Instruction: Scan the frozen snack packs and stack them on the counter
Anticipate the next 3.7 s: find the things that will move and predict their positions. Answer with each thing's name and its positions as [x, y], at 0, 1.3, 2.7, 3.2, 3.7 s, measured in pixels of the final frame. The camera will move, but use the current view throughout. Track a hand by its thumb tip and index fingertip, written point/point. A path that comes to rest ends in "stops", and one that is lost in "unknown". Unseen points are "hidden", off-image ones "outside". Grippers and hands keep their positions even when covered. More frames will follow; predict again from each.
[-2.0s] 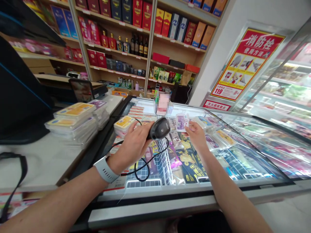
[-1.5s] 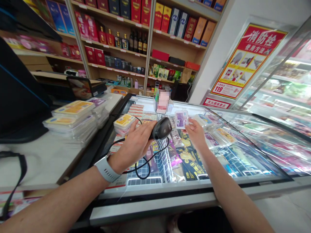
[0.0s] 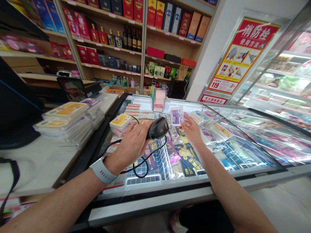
purple-label snack pack: [176, 116] [226, 135] [212, 138] stops
right hand: [181, 122]/[181, 116] [217, 133]/[217, 126] [209, 138]/[209, 135] [203, 137]/[203, 132] [190, 132]/[188, 126]

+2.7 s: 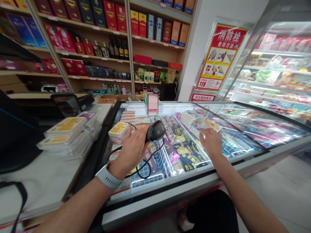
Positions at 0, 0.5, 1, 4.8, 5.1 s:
yellow-label snack pack: [119, 129] [119, 129] [119, 129] [136, 120] [147, 120]
right hand: [201, 133]/[201, 131] [196, 133]/[195, 129] [184, 131]/[181, 125] [141, 121]/[140, 120] unknown

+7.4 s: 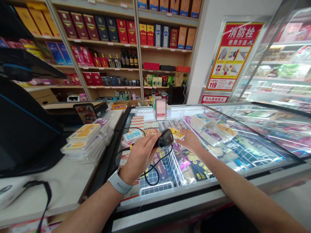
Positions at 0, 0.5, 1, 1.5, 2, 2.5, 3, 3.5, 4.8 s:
yellow-label snack pack: [177, 133] [176, 125] [171, 126] [172, 125] [172, 125] [173, 124] [173, 123] [180, 121] [178, 123]
right hand: [177, 139]/[180, 132] [183, 128]/[177, 129] [177, 130]/[171, 129] [179, 130]/[172, 129] [179, 129]/[172, 129] [179, 129]/[173, 129] [180, 128]/[174, 129] [186, 126]/[182, 125] [186, 127]/[180, 126]

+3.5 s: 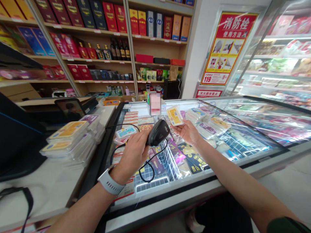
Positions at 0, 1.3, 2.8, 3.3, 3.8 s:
yellow-label snack pack: [175, 116] [174, 118] [211, 127] [208, 126] [208, 126]
right hand: [182, 120]/[177, 120] [181, 121]/[175, 121] [213, 134]/[215, 128] [212, 132]/[213, 128] [212, 133]/[213, 127]

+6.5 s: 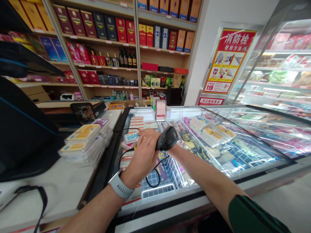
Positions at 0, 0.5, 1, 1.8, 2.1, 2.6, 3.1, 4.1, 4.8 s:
blue-label snack pack: hidden hidden hidden [179, 134] [180, 133] [182, 132] [181, 133] [187, 131] [186, 131]

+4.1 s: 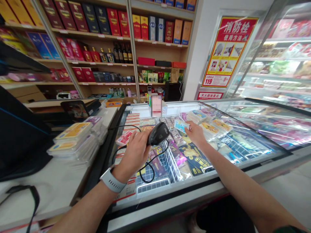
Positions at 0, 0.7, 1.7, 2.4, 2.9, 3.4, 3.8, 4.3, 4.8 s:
right hand: [186, 128]/[185, 123] [186, 128]/[185, 124] [186, 125]/[186, 123] [185, 124]/[187, 122] [185, 123]/[186, 122] [184, 123]/[186, 122] [189, 124]/[189, 121] [190, 128]/[188, 127] [189, 130]/[187, 130]

